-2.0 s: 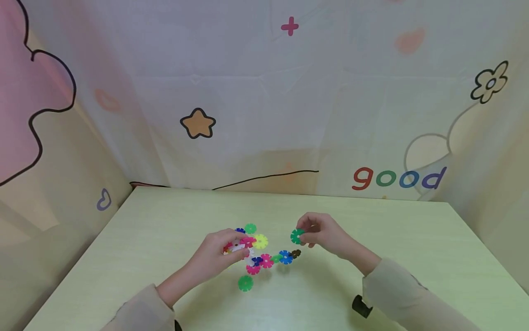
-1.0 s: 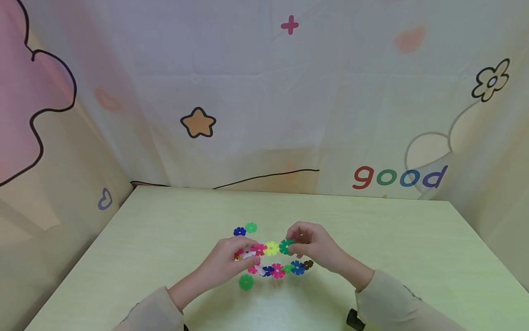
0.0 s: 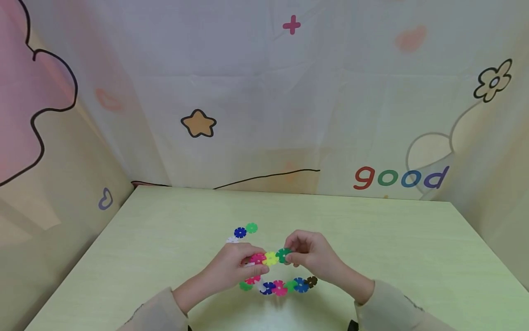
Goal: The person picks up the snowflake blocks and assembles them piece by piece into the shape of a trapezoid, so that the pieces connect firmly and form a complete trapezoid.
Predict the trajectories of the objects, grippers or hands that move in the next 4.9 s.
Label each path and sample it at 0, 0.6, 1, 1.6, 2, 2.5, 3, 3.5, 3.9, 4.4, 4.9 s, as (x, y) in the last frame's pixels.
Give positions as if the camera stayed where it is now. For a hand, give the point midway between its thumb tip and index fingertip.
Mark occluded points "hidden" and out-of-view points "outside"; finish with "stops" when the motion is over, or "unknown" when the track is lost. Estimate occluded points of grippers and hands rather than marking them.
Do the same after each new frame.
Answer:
multicolored snowflake block assembly: (267, 286) (265, 290) (266, 285) (265, 276) (238, 248) (224, 242) (225, 244) (232, 252) (247, 262) (255, 267) (260, 267)
dark green snowflake block: (283, 256) (282, 264) (280, 259) (277, 252) (242, 221) (224, 213) (226, 216) (235, 222) (255, 236) (269, 247) (273, 252)
pink snowflake block: hidden hidden hidden hidden (255, 268) (255, 268) (254, 266) (268, 265) (284, 250) (286, 244) (285, 249)
left hand: (272, 258) (273, 265) (274, 259) (269, 253) (239, 227) (225, 219) (226, 221) (234, 228) (250, 240) (261, 249) (265, 253)
right hand: (285, 248) (285, 256) (282, 252) (280, 245) (278, 251) (258, 261) (254, 263) (268, 257) (283, 243) stops

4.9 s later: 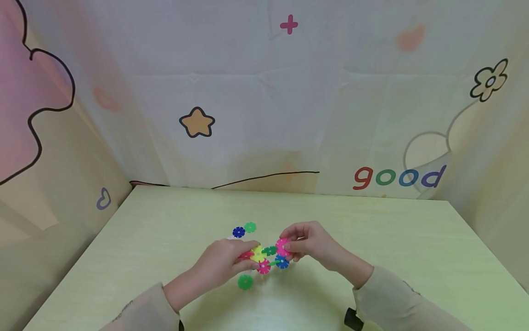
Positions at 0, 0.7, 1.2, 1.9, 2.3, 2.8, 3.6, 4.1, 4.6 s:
multicolored snowflake block assembly: (257, 265) (257, 273) (258, 274) (254, 267) (227, 237) (211, 231) (212, 235) (213, 236) (218, 238)
dark green snowflake block: (270, 250) (271, 256) (271, 257) (263, 244) (229, 213) (212, 206) (213, 209) (216, 210) (221, 213)
pink snowflake block: (283, 246) (282, 254) (283, 253) (275, 240) (240, 207) (221, 199) (223, 202) (225, 204) (231, 207)
white snowflake block: (247, 252) (247, 252) (247, 252) (247, 252) (247, 252) (247, 252) (246, 253) (254, 255) (268, 251)
left hand: (262, 251) (265, 256) (265, 256) (258, 246) (229, 219) (214, 213) (215, 215) (217, 217) (222, 219)
right hand: (282, 238) (282, 244) (282, 243) (280, 230) (274, 233) (256, 244) (249, 249) (256, 251) (270, 246)

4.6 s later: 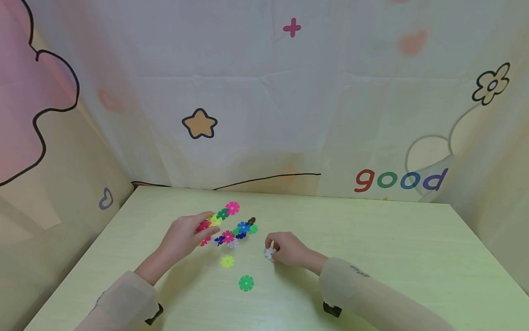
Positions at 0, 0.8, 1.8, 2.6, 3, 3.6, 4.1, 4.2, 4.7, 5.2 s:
multicolored snowflake block assembly: (219, 239) (243, 265) (251, 278) (249, 292) (251, 291) (250, 289) (256, 289) (256, 289) (255, 289) (258, 295)
dark green snowflake block: (222, 214) (253, 241) (262, 255) (262, 261) (263, 262) (263, 261) (261, 266) (260, 265) (263, 262) (267, 265)
pink snowflake block: (232, 208) (266, 237) (275, 253) (275, 260) (276, 263) (276, 258) (273, 264) (274, 264) (277, 261) (280, 262)
white snowflake block: (269, 253) (289, 238) (288, 251) (289, 259) (289, 264) (290, 258) (286, 262) (287, 262) (290, 258) (292, 259)
left hand: (224, 220) (249, 243) (258, 256) (258, 263) (259, 261) (259, 262) (262, 264) (264, 264) (270, 257) (275, 259)
right hand: (272, 248) (289, 231) (289, 244) (289, 251) (289, 256) (289, 250) (286, 253) (286, 252) (289, 250) (291, 250)

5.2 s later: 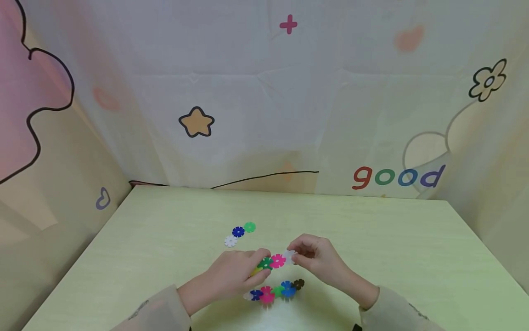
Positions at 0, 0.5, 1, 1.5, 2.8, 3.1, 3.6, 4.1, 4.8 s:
multicolored snowflake block assembly: (256, 293) (257, 291) (255, 289) (254, 288) (249, 298) (248, 296) (230, 278) (199, 245) (195, 244)
dark green snowflake block: (265, 263) (264, 265) (261, 263) (262, 267) (259, 274) (260, 270) (238, 255) (198, 220) (194, 218)
pink snowflake block: (278, 260) (277, 263) (275, 261) (275, 266) (273, 274) (271, 267) (250, 253) (209, 216) (205, 213)
white snowflake block: (290, 257) (289, 259) (288, 257) (286, 263) (284, 270) (283, 265) (263, 250) (220, 211) (214, 207)
left hand: (273, 257) (279, 259) (277, 257) (278, 262) (276, 269) (275, 264) (256, 249) (218, 216) (213, 213)
right hand: (289, 248) (289, 250) (288, 248) (287, 255) (284, 261) (282, 255) (277, 242) (263, 233) (251, 240)

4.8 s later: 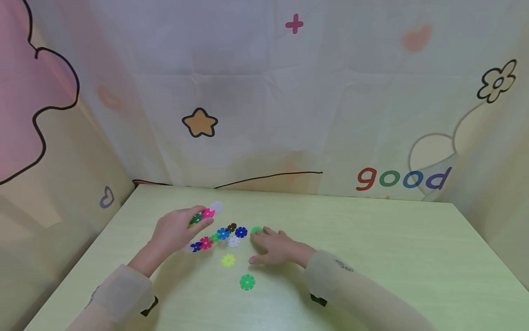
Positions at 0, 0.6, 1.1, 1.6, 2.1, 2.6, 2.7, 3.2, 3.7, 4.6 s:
multicolored snowflake block assembly: (198, 245) (200, 247) (203, 249) (207, 250) (227, 265) (240, 276) (242, 276) (249, 276) (250, 279) (254, 287)
dark green snowflake block: (197, 218) (200, 220) (204, 222) (209, 222) (233, 238) (249, 252) (250, 255) (252, 259) (255, 262) hidden
pink snowflake block: (208, 213) (212, 216) (216, 218) (220, 219) (245, 235) (262, 251) (264, 253) (266, 257) (268, 260) (270, 269)
white snowflake block: (217, 208) (221, 210) (225, 213) (229, 214) (255, 230) (274, 247) (276, 250) (279, 255) (281, 257) (282, 267)
light green snowflake block: (256, 232) (276, 251) (276, 251) (280, 248) (295, 237) (299, 241) (297, 244) (294, 252) (294, 255) (293, 265)
left hand: (216, 213) (220, 215) (223, 218) (228, 218) (251, 233) (266, 248) (267, 250) (270, 254) (272, 257) (274, 266)
right hand: (253, 241) (275, 245) (275, 247) (280, 243) (296, 231) (297, 233) (296, 236) (293, 243) (291, 245) (291, 254)

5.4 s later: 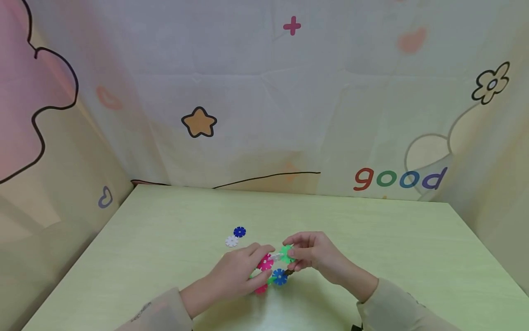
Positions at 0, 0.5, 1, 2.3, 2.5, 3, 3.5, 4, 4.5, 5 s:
multicolored snowflake block assembly: (260, 285) (244, 270) (202, 241) (203, 246) (205, 247) (205, 249) (207, 250) (216, 261) (227, 273) (231, 278)
pink snowflake block: (265, 262) (252, 248) (205, 214) (210, 220) (211, 220) (213, 222) (215, 224) (228, 235) (241, 247) (244, 252)
white snowflake block: (276, 256) (262, 241) (213, 206) (217, 213) (220, 213) (222, 215) (224, 217) (238, 229) (251, 241) (256, 247)
light green snowflake block: (288, 254) (272, 238) (223, 200) (226, 207) (229, 208) (231, 210) (233, 212) (248, 225) (262, 239) (267, 245)
green snowflake block: (245, 282) (245, 282) (245, 282) (255, 272) (256, 273) (258, 271) (266, 268) (280, 243) (283, 235) (281, 242)
left hand: (275, 253) (265, 240) (221, 208) (225, 213) (226, 214) (228, 216) (230, 218) (242, 228) (255, 241) (259, 245)
right hand: (286, 244) (284, 235) (265, 247) (256, 264) (257, 266) (260, 267) (268, 260) (282, 238) (284, 230) (283, 237)

